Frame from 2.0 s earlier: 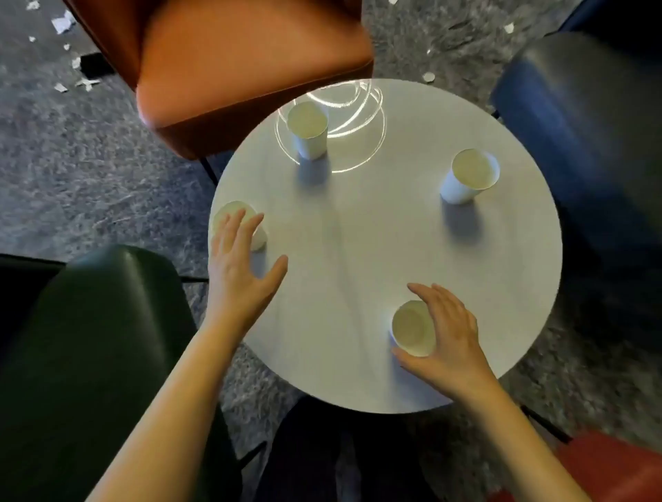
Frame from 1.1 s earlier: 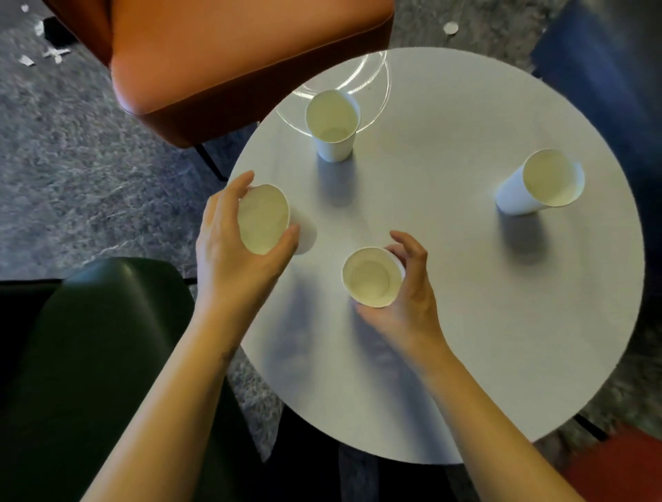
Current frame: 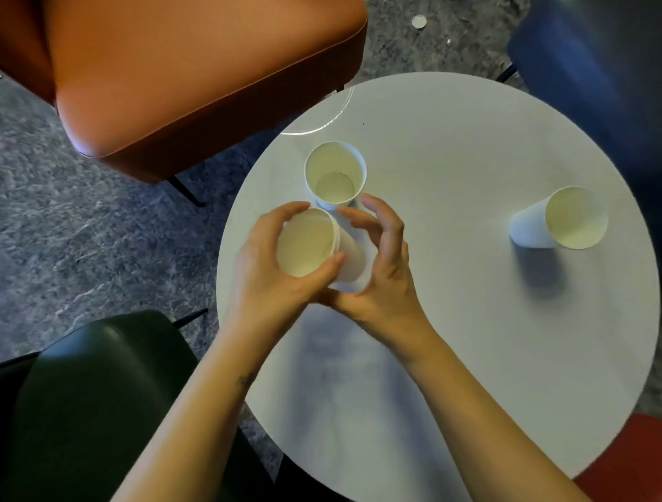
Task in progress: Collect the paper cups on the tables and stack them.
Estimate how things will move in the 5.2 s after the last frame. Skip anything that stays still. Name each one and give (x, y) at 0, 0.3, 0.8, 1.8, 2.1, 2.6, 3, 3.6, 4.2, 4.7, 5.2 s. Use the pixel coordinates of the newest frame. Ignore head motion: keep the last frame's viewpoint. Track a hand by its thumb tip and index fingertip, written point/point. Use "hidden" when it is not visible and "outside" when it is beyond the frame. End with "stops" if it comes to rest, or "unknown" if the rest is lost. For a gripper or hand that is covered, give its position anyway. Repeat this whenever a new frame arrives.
white paper cup: (308, 243) (252, 204) (275, 186) (489, 209) (571, 192) outside hidden hidden hidden hidden hidden
white paper cup: (345, 254) (297, 214) (316, 194) hidden hidden hidden hidden hidden hidden hidden hidden
white paper cup: (335, 175) (335, 175) (348, 215) (530, 234) (613, 223) hidden hidden hidden hidden hidden hidden
white paper cup: (561, 219) (561, 219) (561, 219) (561, 219) (554, 242) outside hidden hidden hidden hidden hidden
left hand: (346, 253)/(311, 199) (280, 204)/(249, 163) (312, 187)/(270, 139) (522, 218)/(490, 161) (612, 205)/(563, 137) outside unknown
right hand: (305, 275)/(359, 193) (329, 222)/(378, 160) (313, 237)/(343, 184) (515, 229)/(587, 212) (511, 252)/(573, 222) outside unknown

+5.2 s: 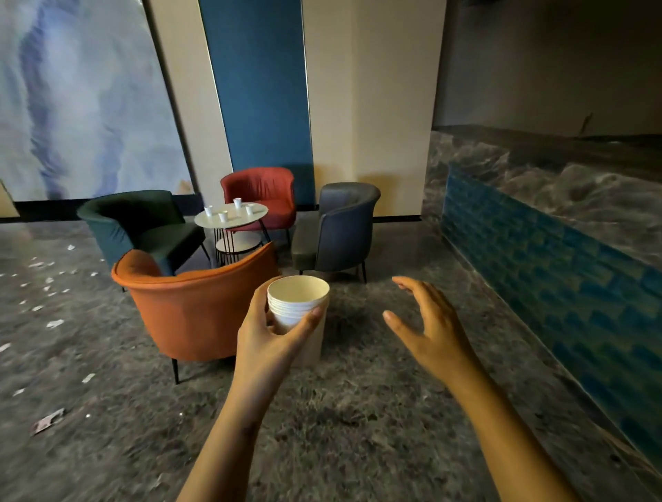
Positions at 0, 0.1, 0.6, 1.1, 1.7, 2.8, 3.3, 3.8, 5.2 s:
white paper cup: (298, 294) (315, 265) (336, 182) (314, 163) (273, 156) (211, 181) (212, 197) (213, 204) (214, 197)
white paper cup: (305, 344) (320, 304) (340, 200) (320, 174) (278, 164) hidden hidden hidden hidden
white paper cup: (209, 211) (209, 211) (209, 211) (209, 211) (209, 211) (209, 211) (209, 211) (209, 211) (224, 207)
left hand: (318, 312)/(293, 281) (333, 278)/(309, 257) (346, 185)/(332, 181) (322, 164)/(309, 161) (280, 157)/(270, 154) (217, 183)/(208, 179) (218, 196)/(209, 197) (219, 202)/(210, 205) (219, 195)/(213, 200)
right hand: (382, 313)/(390, 279) (384, 284)/(389, 257) (369, 194)/(371, 183) (335, 170)/(334, 164) (289, 167)/(288, 163) (227, 191)/(224, 188) (225, 216)/(222, 214) (218, 213)/(214, 210) (219, 204)/(220, 201)

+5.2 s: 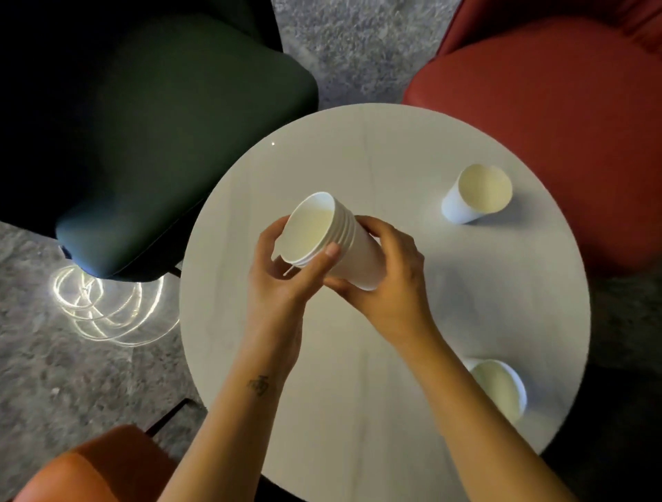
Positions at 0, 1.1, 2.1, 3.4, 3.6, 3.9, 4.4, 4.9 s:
white paper cup: (310, 228) (436, 235) (435, 409) hidden hidden hidden hidden hidden
white paper cup: (361, 258) (466, 258) hidden hidden hidden hidden hidden hidden
white paper cup: (478, 194) (491, 273) (488, 452) hidden hidden hidden hidden hidden
white paper cup: (498, 389) (498, 389) (474, 410) hidden hidden hidden hidden hidden
left hand: (343, 249)/(306, 216) (487, 263)/(421, 219) (479, 474)/(422, 372) unknown
right hand: (320, 277)/(355, 220) (443, 290)/(499, 212) (436, 417)/(473, 374) unknown

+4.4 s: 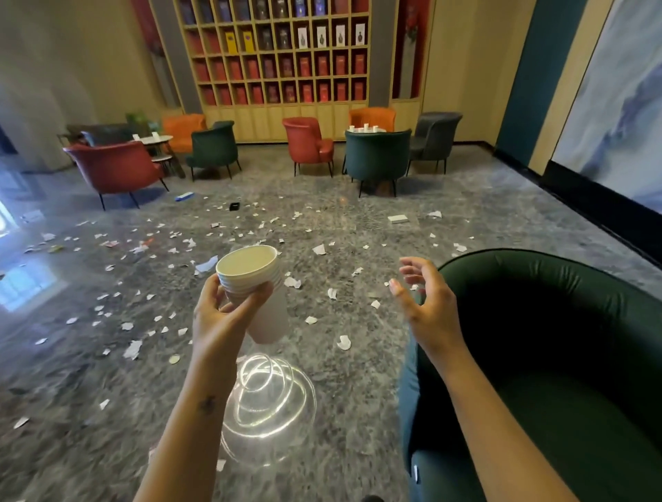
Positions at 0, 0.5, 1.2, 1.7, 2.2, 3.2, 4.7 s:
white paper cup: (247, 264) (318, 164) (313, 126) (331, 114) (334, 108) (331, 93) (344, 102)
white paper cup: (267, 320) (328, 190) (317, 142) (334, 125) (337, 116) (333, 98) (344, 103)
left hand: (267, 288)/(245, 260) (328, 175)/(318, 165) (317, 134)/(312, 129) (335, 118)/(331, 116) (337, 111)/(333, 109) (334, 95)/(330, 94) (345, 105)/(344, 100)
right hand: (388, 281)/(396, 263) (386, 177)/(391, 167) (362, 140)/(366, 136) (362, 125)/(364, 122) (356, 115)/(357, 112) (344, 98)/(344, 96) (352, 108)/(355, 107)

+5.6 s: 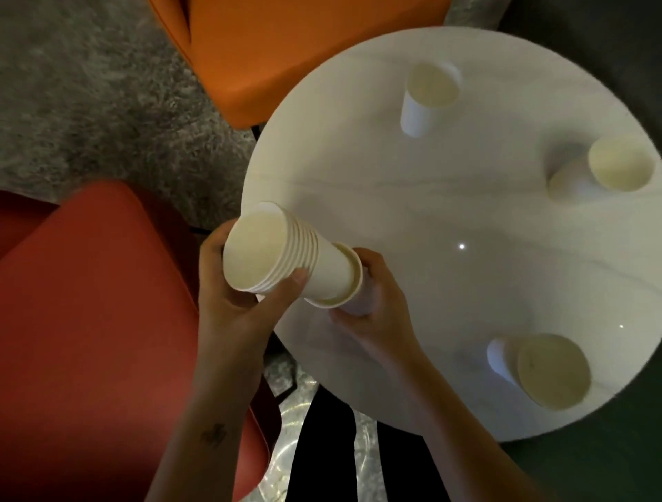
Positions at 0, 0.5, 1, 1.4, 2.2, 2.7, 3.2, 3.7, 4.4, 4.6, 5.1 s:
white paper cup: (257, 247) (317, 209) (315, 117) (314, 74) (470, 93) (531, 99) (549, 180) (446, 245) (473, 281) (475, 267) hidden
white paper cup: (350, 284) (377, 251) (382, 146) (396, 91) hidden hidden hidden hidden hidden hidden hidden
white paper cup: (428, 97) (428, 97) (428, 97) (420, 105) (554, 116) (631, 133) hidden hidden hidden hidden hidden
white paper cup: (603, 170) (603, 170) (603, 170) (603, 170) (603, 170) (590, 177) (583, 242) (520, 302) (540, 348) hidden hidden
white paper cup: (542, 367) (542, 367) (542, 367) (542, 367) (542, 367) (542, 367) (542, 367) (542, 367) (526, 352) (527, 329) hidden
left hand: (303, 277)/(254, 222) (374, 236)/(309, 186) (361, 132)/(309, 103) (365, 73)/(308, 65) (532, 110)/(451, 74) (585, 125)/(524, 78) (602, 222)/(531, 148) (484, 279)/(445, 221) (522, 332)/(468, 244) (542, 331)/(463, 221) unknown
right hand: (323, 302)/(344, 253) (336, 268)/(359, 215) (410, 145)/(454, 113) (401, 132)/(422, 97) (508, 169)/(557, 105) (551, 192)/(621, 138) (515, 244)/(597, 168) (507, 367)/(597, 312) (462, 354)/(517, 298) (438, 327)/(500, 257) unknown

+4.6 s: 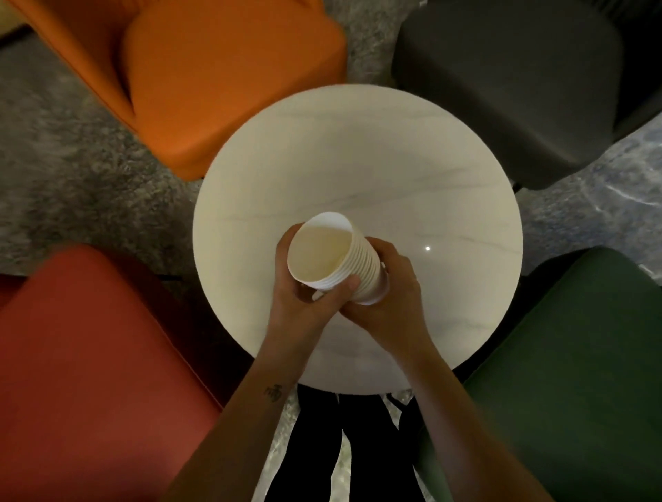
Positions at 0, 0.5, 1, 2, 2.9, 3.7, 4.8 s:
white paper cup: (321, 249) outside hidden hidden hidden hidden hidden
white paper cup: (373, 284) (0, 216) hidden hidden hidden hidden hidden
left hand: (357, 278)/(315, 224) outside unknown
right hand: (324, 296)/(356, 242) (96, 161)/(79, 49) unknown

